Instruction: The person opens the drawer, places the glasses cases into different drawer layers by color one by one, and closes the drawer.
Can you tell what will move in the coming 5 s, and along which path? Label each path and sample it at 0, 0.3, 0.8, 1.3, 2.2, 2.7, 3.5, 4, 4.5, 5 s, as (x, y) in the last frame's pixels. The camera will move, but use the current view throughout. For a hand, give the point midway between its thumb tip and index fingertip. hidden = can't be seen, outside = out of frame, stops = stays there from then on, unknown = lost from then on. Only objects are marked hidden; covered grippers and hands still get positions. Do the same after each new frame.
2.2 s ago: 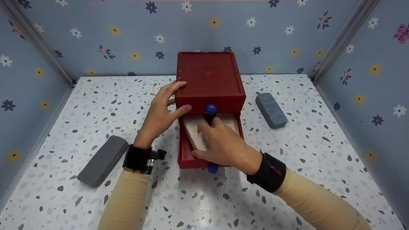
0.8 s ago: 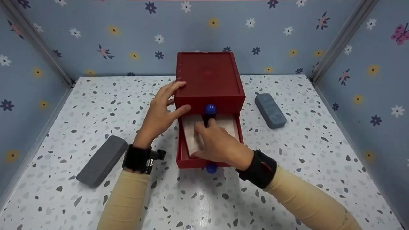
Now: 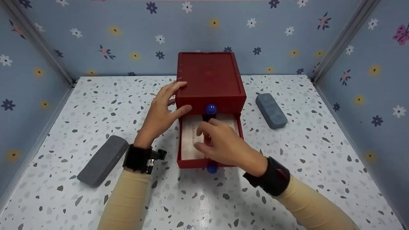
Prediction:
white glasses case with lettering: (192, 137) (192, 137) (192, 137) (192, 137) (192, 137) (192, 130) (192, 126) (192, 121) hidden hidden
red drawer with blue knob: (211, 143) (211, 143) (211, 143) (211, 143) (211, 143) (210, 137) (210, 133) (210, 128) (210, 126) (210, 122)
right hand: (193, 139) (203, 150) (206, 181) (209, 181) (204, 171) (203, 159) (203, 151) (203, 140) (202, 131) (202, 127)

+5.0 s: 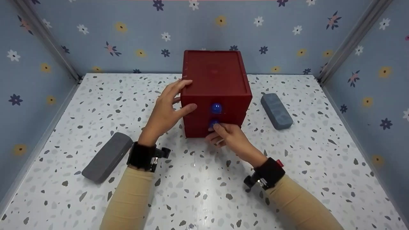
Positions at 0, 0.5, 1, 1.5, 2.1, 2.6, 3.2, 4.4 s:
left hand: (190, 90) (190, 90) (185, 89) (189, 98) (192, 100) stops
right hand: (206, 126) (207, 124) (211, 129) (220, 132) (211, 136) (206, 137) (205, 138) (206, 152)

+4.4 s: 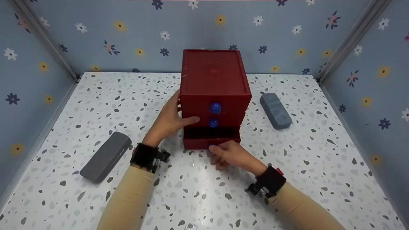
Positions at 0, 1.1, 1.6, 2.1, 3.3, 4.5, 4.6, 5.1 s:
red drawer with blue knob: (212, 139) (212, 146) (212, 149) (212, 151) stops
right hand: (205, 151) (206, 166) (206, 173) (206, 177) (231, 168) (270, 111) stops

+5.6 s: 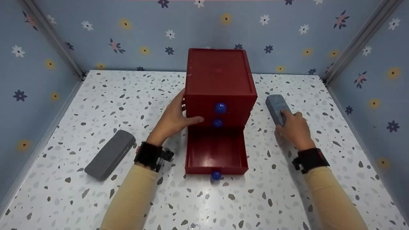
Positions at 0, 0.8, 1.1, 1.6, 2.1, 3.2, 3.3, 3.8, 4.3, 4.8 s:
blue-gray glasses case: (281, 112) (276, 118) (274, 124) (269, 143) (249, 152) (229, 147) (229, 147) stops
right hand: (275, 115) (275, 121) (272, 127) (267, 145) (248, 154) (223, 145) stops

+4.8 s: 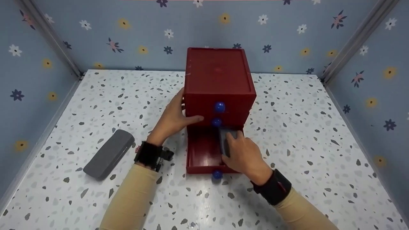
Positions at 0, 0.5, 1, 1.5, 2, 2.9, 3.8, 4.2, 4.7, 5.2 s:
left hand: (195, 98) (194, 98) (194, 98) (195, 98) (194, 98) (178, 106) (135, 133) (122, 142) (117, 148) (113, 151)
right hand: (222, 144) (223, 141) (245, 117) (235, 106) stops

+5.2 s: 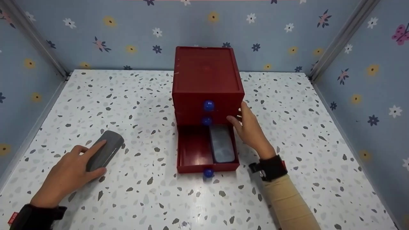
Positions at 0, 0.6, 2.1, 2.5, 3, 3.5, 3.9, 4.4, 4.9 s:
dark gray glasses case: (99, 157) (105, 156) (159, 147) (177, 149) (188, 146) (192, 144) stops
left hand: (102, 152) (105, 151) (161, 143) (176, 144) (185, 140) (192, 141) (192, 140) (193, 137) (197, 137)

